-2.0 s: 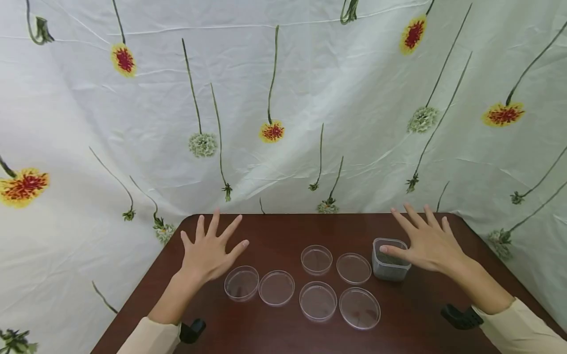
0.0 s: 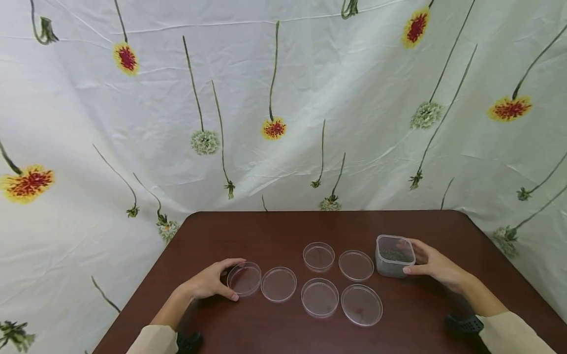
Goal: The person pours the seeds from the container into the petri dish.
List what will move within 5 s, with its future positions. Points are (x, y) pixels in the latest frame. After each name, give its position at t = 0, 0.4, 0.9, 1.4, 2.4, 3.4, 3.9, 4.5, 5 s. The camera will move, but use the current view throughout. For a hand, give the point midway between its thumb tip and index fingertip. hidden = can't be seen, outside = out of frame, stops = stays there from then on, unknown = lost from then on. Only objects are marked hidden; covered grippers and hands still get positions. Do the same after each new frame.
clear square plastic seed container: (394, 256) (398, 250) (385, 239) (357, 232) (284, 232) (260, 241) (253, 246) (250, 251) (248, 254)
right hand: (389, 253) (392, 247) (379, 233) (352, 226) (278, 226) (253, 239) (246, 242) (242, 248) (241, 250)

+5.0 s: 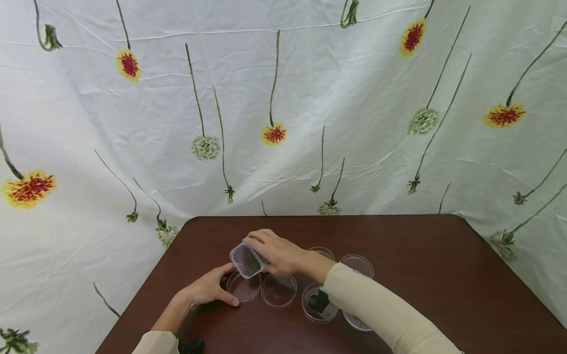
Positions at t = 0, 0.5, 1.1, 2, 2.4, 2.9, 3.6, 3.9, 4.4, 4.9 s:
clear square plastic seed container: (248, 259) (248, 260) (248, 261) (246, 260) (246, 259) (249, 253) (248, 252) (248, 250) stops

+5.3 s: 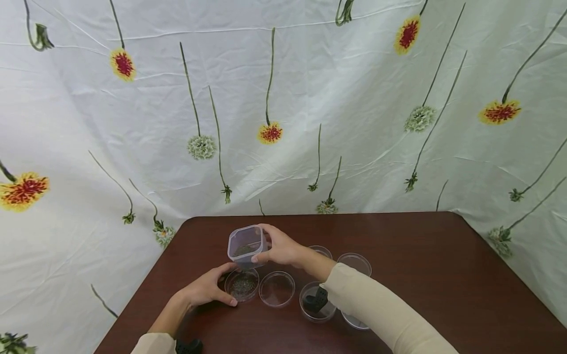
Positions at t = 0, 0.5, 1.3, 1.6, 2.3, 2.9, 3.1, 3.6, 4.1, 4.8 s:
clear square plastic seed container: (247, 247) (248, 246) (247, 244) (250, 242) (262, 239) (278, 237) (283, 236) (296, 234) (305, 236) (323, 235)
right hand: (242, 242) (244, 242) (244, 238) (247, 236) (259, 232) (273, 229) (279, 229) (291, 227) (300, 229) (317, 229)

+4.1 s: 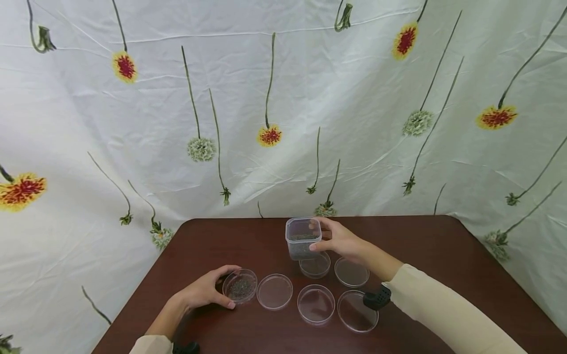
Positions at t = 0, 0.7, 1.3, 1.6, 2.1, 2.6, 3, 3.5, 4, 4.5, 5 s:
clear square plastic seed container: (304, 238) (321, 237) (343, 237) (351, 236) (366, 234) (383, 235) (398, 240) (414, 258) (421, 270) stops
right hand: (299, 231) (316, 231) (336, 231) (346, 231) (359, 231) (378, 232) (391, 236) (406, 252) (413, 265) stops

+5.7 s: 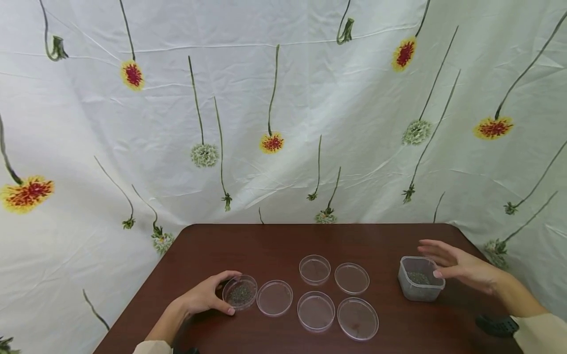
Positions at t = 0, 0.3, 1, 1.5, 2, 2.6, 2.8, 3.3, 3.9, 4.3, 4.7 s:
right hand: (413, 254) (409, 249) (391, 242) (384, 240) (371, 240) (351, 240) (343, 241) (321, 246) (298, 260) (280, 272) (274, 277)

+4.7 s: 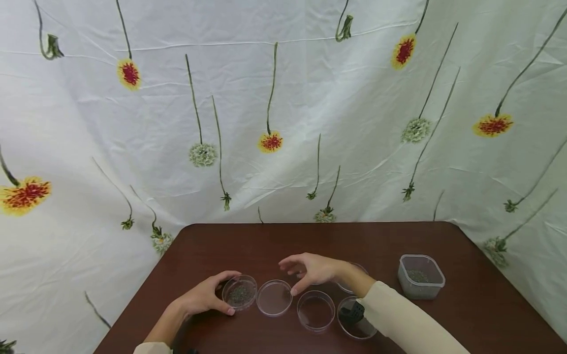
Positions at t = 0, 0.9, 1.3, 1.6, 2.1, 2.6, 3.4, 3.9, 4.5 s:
clear round petri dish lid: (275, 298) (274, 298) (274, 297) (273, 293) (271, 286) (267, 282) (258, 282) (252, 282) (247, 283)
right hand: (274, 277) (265, 296) (265, 295) (264, 290) (260, 283) (255, 279) (244, 279) (238, 279) (233, 279)

